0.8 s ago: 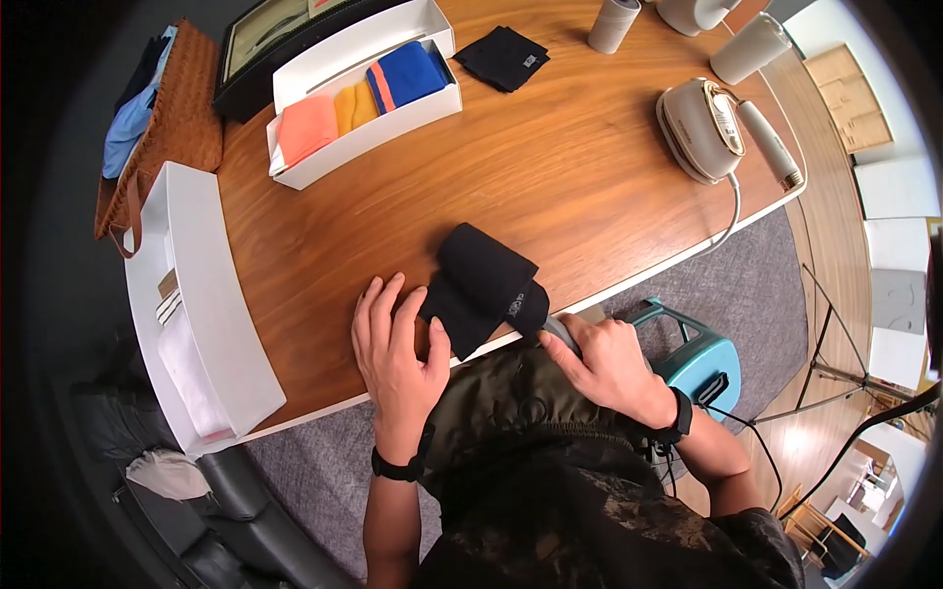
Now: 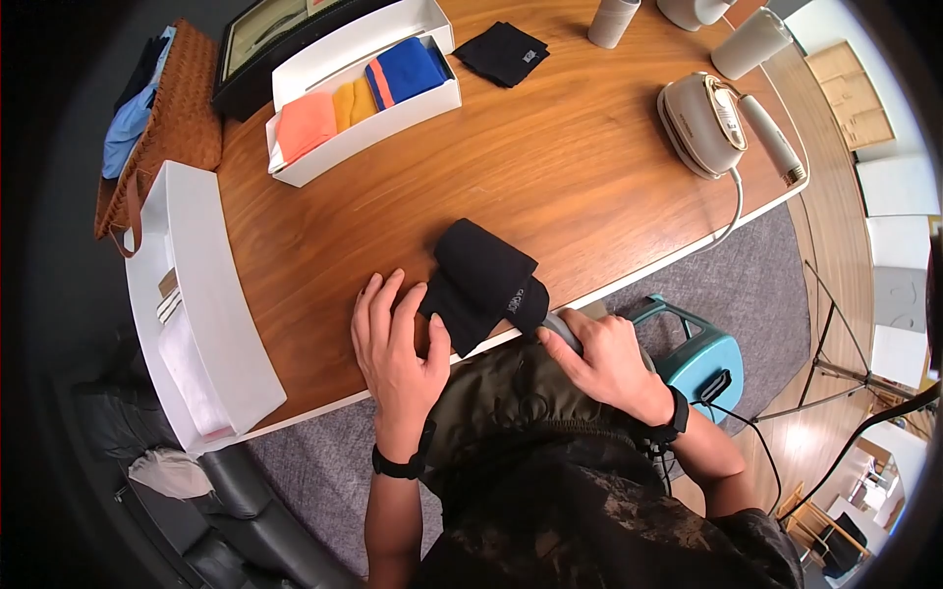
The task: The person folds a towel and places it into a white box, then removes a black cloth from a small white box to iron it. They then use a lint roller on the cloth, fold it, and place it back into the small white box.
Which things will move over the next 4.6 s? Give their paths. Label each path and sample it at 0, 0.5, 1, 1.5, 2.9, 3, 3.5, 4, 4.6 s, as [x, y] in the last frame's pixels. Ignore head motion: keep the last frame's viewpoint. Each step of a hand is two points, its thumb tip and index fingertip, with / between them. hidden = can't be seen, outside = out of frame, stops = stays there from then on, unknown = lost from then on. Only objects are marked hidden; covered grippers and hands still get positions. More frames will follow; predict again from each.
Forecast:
lint roller with gray handle: [556, 324] [554, 323] [553, 324] [551, 333] [558, 314] [567, 303] [555, 313] [560, 305] [557, 314]
right hand: [546, 336]/[562, 331] [544, 335]/[559, 332] [544, 337]/[561, 333] [537, 340]/[552, 338] [551, 325]/[578, 333] [557, 315]/[581, 322] [552, 320]/[576, 323] [555, 314]/[577, 315] [553, 325]/[577, 325]

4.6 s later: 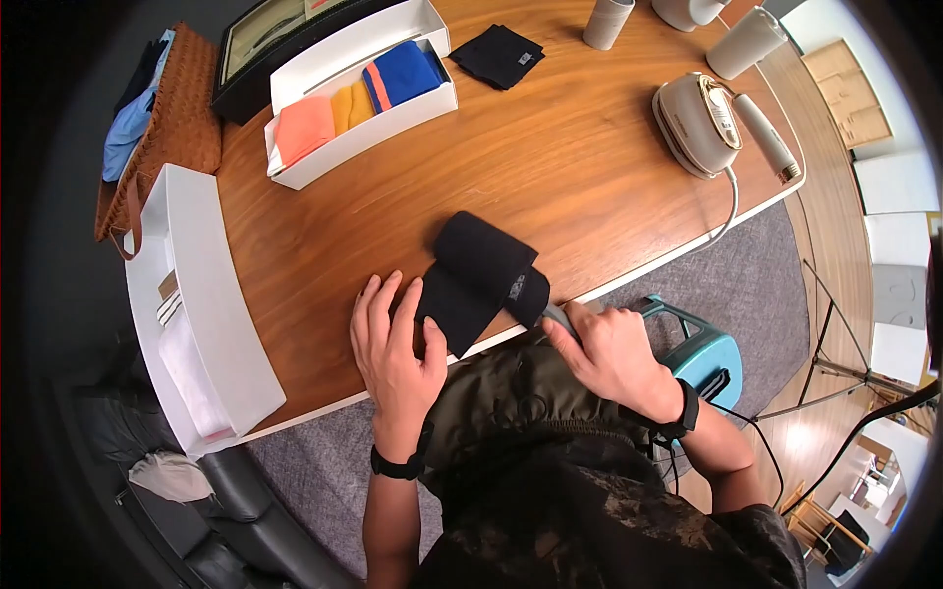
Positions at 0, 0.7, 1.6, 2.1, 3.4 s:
right hand: [550, 325]/[574, 325] [550, 318]/[563, 303] [549, 333]/[564, 319] stops

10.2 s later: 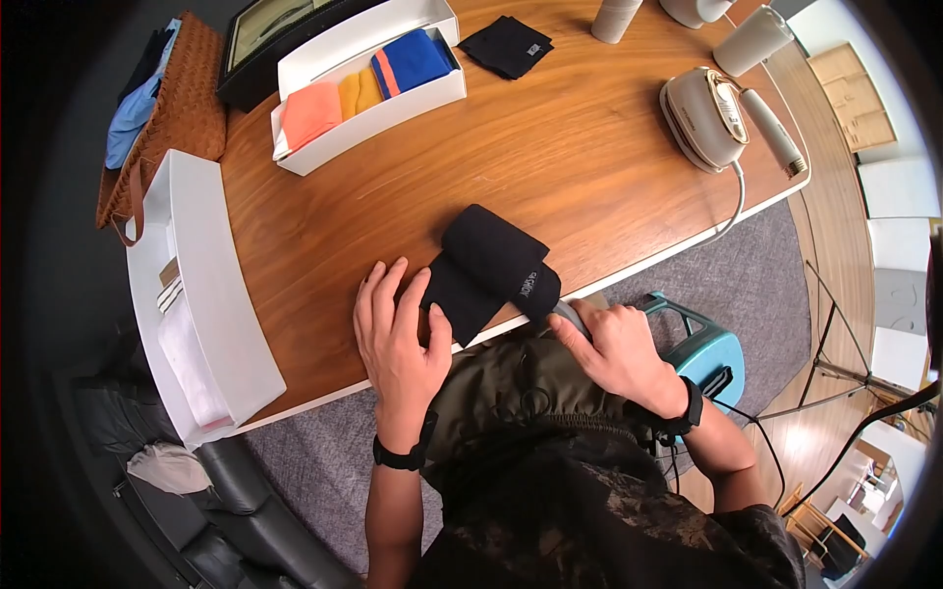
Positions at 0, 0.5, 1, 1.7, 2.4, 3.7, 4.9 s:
lint roller with gray handle: [564, 311] [565, 308] [565, 310] [561, 314] [562, 323] [591, 308] [619, 294]
black cloth with logo: [482, 272] [482, 270] [482, 271] [483, 272] [483, 278] [501, 261] [522, 253]
right hand: [556, 322]/[571, 320] [556, 318]/[572, 314] [555, 319]/[568, 318] [549, 326]/[571, 334] [553, 332]/[582, 346] [584, 316]/[613, 340] [615, 305]/[639, 335]

